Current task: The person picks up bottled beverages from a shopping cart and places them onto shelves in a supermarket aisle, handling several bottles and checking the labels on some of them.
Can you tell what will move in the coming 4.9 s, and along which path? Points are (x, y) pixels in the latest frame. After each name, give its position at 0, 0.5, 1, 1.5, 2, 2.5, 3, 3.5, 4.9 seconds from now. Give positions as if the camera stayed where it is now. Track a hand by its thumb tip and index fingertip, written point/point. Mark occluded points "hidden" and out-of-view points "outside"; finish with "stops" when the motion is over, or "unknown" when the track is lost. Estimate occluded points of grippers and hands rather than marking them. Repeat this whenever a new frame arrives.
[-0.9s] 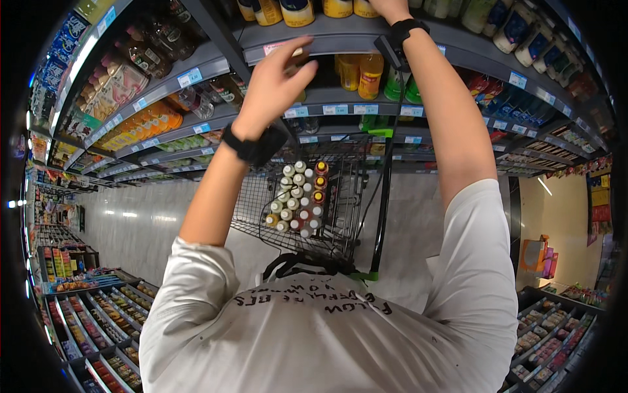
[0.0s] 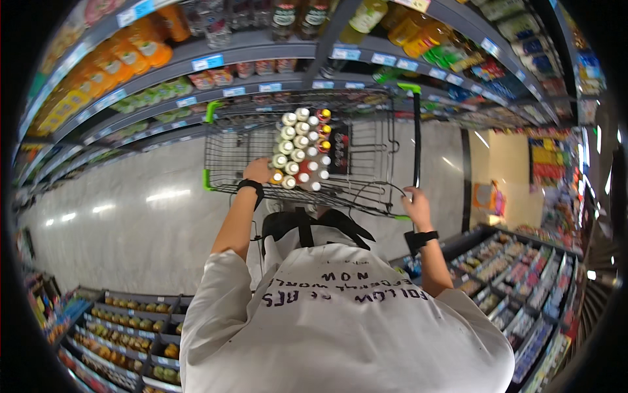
yellow milk tea bottle with navy label: (278, 176) (282, 177) (281, 171) (304, 167) (459, 179) (490, 196) (490, 213) (490, 212) (483, 216)
wire shopping cart with green corners: (312, 152) (314, 148) (322, 155) (351, 164) (422, 176) stops
left hand: (270, 169)/(267, 159) (283, 184)/(283, 175) (279, 173)/(278, 170) (297, 169)/(294, 162) (442, 159)/(433, 155) (487, 158)/(480, 143) (491, 191)/(486, 188) (496, 188)/(490, 185) (488, 176)/(488, 172)
right hand: (405, 195)/(407, 187) (410, 217)/(426, 209) (416, 208)/(421, 216) (439, 208)/(443, 215) (459, 184)/(459, 170) (463, 210)/(484, 182) (459, 214)/(484, 189) (462, 222)/(473, 185) (466, 222)/(462, 191)

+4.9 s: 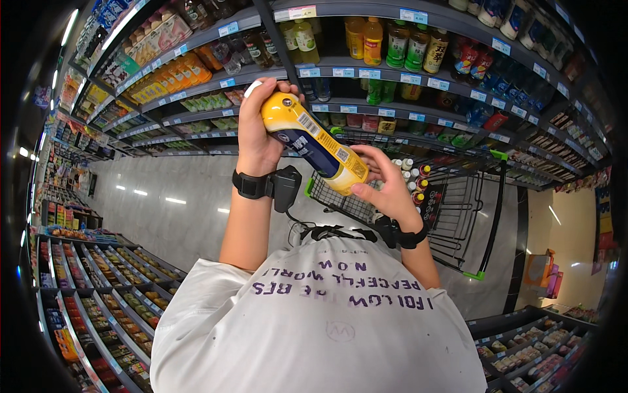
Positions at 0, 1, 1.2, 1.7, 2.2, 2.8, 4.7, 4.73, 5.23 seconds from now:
yellow milk tea bottle with navy label: (312, 141) (315, 150) (319, 155) (326, 158) (311, 146) (269, 122) outside stops
left hand: (267, 82)/(274, 80) (272, 83)/(289, 82) (285, 89)/(298, 89) (288, 95)/(303, 93) (274, 98)/(294, 89) (274, 88)/(276, 94) outside outside (393, 3)/outside
right hand: (352, 187)/(352, 150) (364, 184)/(349, 159) (346, 201)/(349, 158) (370, 188)/(349, 171) (364, 162)/(330, 172) (295, 149)/(297, 150) outside outside outside

